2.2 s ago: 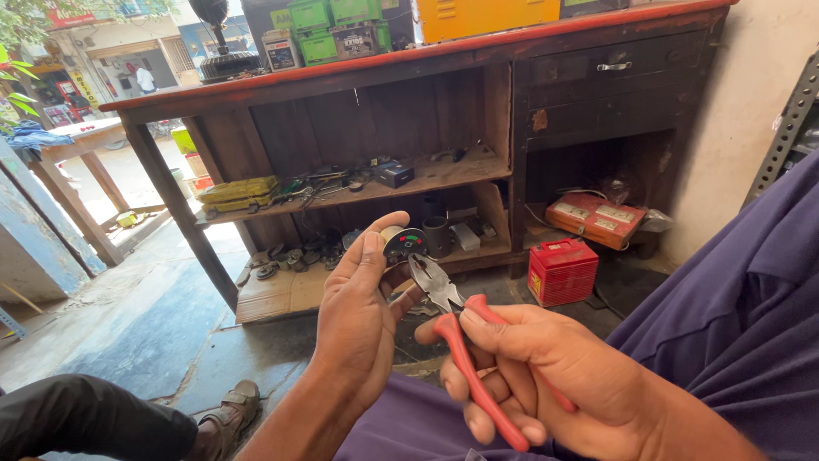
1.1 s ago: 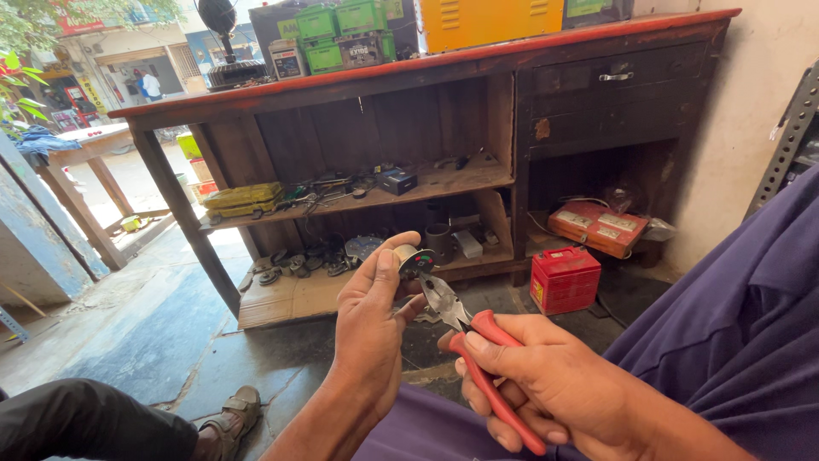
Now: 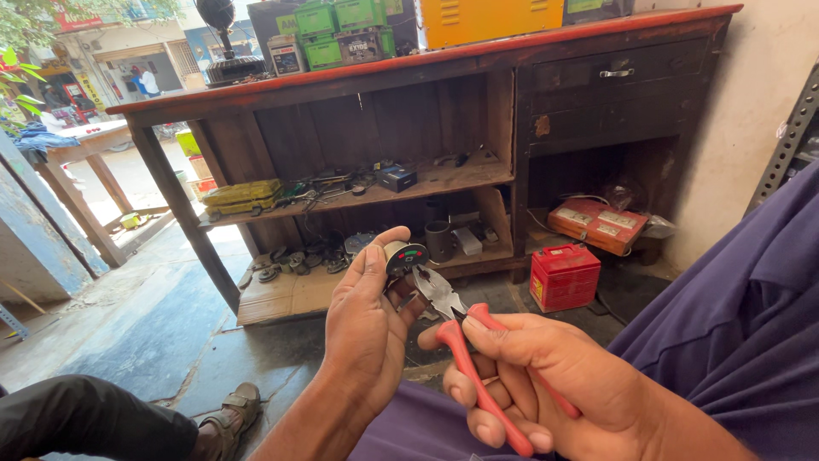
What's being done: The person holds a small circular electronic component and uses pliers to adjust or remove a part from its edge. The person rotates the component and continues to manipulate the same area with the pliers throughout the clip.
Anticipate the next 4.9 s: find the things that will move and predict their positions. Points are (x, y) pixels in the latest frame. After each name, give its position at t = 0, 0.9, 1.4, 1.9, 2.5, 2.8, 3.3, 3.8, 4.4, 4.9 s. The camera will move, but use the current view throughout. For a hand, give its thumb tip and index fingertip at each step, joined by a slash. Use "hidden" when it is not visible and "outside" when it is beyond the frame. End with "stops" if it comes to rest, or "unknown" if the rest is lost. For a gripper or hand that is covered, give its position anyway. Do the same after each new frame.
right hand: (476, 315)/(441, 340) (466, 325)/(449, 353) (465, 340)/(458, 364) (468, 324)/(432, 346) (475, 315)/(425, 347) (481, 307)/(425, 342) (477, 320)/(440, 344) (467, 331)/(462, 351) (471, 357)/(489, 364) (462, 336)/(450, 357)

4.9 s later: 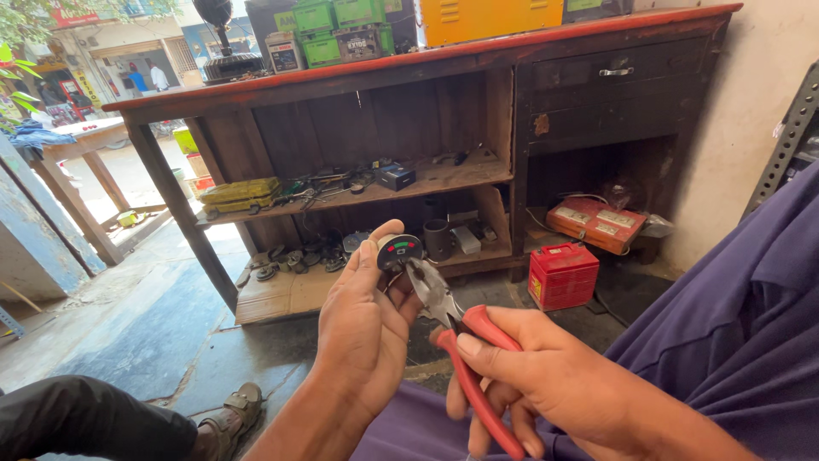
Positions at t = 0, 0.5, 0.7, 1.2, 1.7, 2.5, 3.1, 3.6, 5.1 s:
right hand: (463, 338)/(450, 359) (470, 325)/(433, 348) (478, 318)/(436, 345) (475, 322)/(448, 350) (473, 326)/(440, 347) (485, 317)/(437, 338) (466, 325)/(454, 342) (464, 328)/(450, 344) (488, 303)/(434, 335)

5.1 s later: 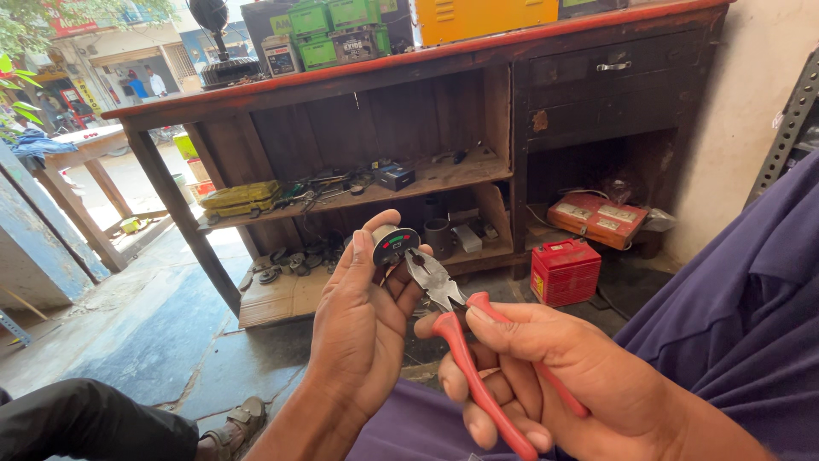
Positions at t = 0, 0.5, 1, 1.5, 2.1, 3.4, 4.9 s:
small round gauge with black dial: (394, 245) (403, 250) (408, 255) (416, 266) (412, 265) (383, 255) (394, 256)
red-handled pliers: (467, 324) (474, 324) (477, 330) (484, 333) (483, 330) (446, 329) (460, 328)
left hand: (356, 230)/(394, 214) (368, 237)/(402, 220) (378, 239)/(413, 227) (387, 248)/(420, 241) (385, 248)/(416, 240) (348, 247)/(382, 232) (361, 247)/(389, 233)
right hand: (488, 300)/(434, 333) (481, 313)/(451, 338) (464, 328)/(471, 368) (469, 353)/(494, 355) (467, 360)/(494, 319) (466, 322)/(423, 337) (462, 328)/(442, 336)

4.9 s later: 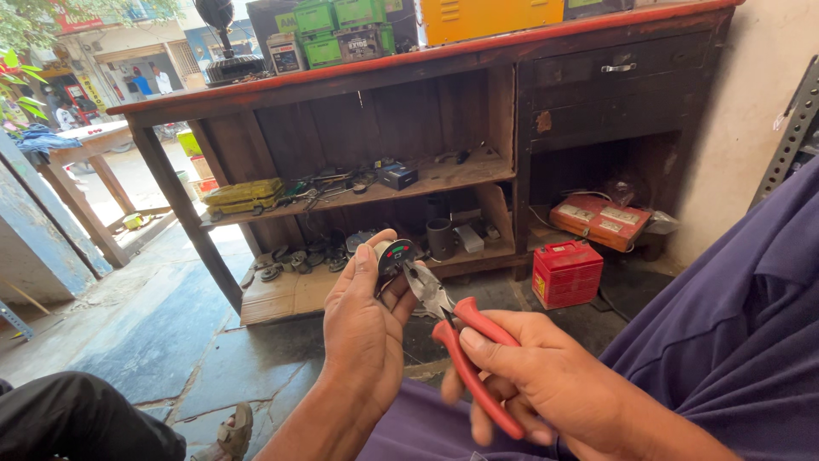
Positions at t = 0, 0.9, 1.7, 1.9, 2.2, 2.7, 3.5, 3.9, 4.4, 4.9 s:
left hand: (361, 249)/(390, 235) (346, 240)/(379, 225) (354, 238)/(389, 223) (361, 247)/(394, 234) (363, 246)/(398, 233) (365, 252)/(402, 241) (346, 243)/(380, 229) (347, 243)/(380, 230) (351, 239)/(384, 224) (355, 239)/(392, 226)
right hand: (462, 330)/(441, 339) (467, 315)/(424, 335) (488, 305)/(439, 327) (488, 311)/(443, 332) (480, 317)/(446, 339) (469, 351)/(466, 365) (464, 328)/(438, 334) (462, 327)/(427, 345) (473, 312)/(429, 335) (474, 328)/(451, 340)

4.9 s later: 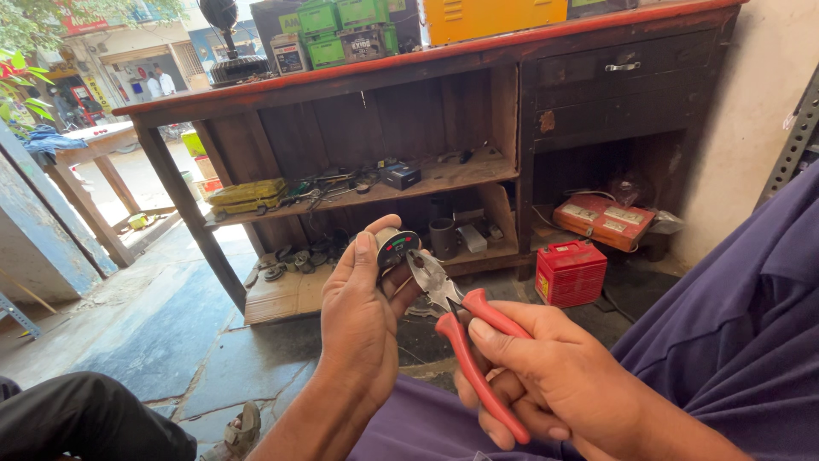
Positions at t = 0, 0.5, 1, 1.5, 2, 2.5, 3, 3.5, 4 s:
left hand: (360, 235)/(397, 223) (366, 237)/(401, 226) (354, 238)/(388, 225) (361, 237)/(396, 224) (369, 244)/(406, 232) (369, 248)/(405, 236) (353, 250)/(386, 235) (356, 245)/(389, 230) (358, 244)/(390, 227)
right hand: (479, 325)/(456, 337) (476, 338)/(465, 356) (474, 318)/(432, 336) (484, 315)/(445, 329) (478, 326)/(455, 337) (466, 349)/(473, 356) (468, 328)/(439, 330) (476, 317)/(433, 338) (483, 310)/(438, 326)

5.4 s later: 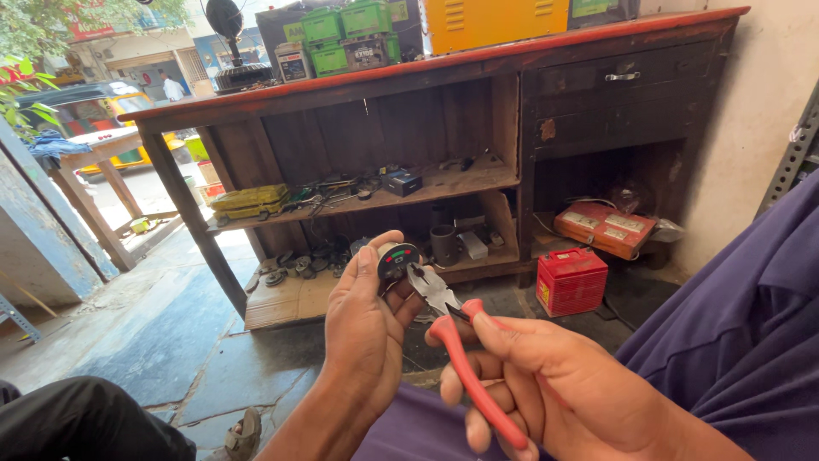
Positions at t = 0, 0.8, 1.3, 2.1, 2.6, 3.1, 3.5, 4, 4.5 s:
small round gauge with black dial: (398, 261) (408, 271) (407, 277) (395, 264) stops
left hand: (362, 248)/(398, 236) (376, 257)/(411, 249) (380, 260)/(410, 257) (361, 256)/(392, 242) (359, 252)/(393, 238) (360, 254)/(395, 240) (363, 248)/(397, 235) stops
right hand: (492, 311)/(443, 339) (469, 333)/(453, 351) (469, 360)/(476, 354) (473, 329)/(434, 344) (486, 323)/(441, 334) (487, 319)/(438, 331) (483, 322)/(452, 341) (482, 327)/(439, 346) (488, 324)/(451, 338)

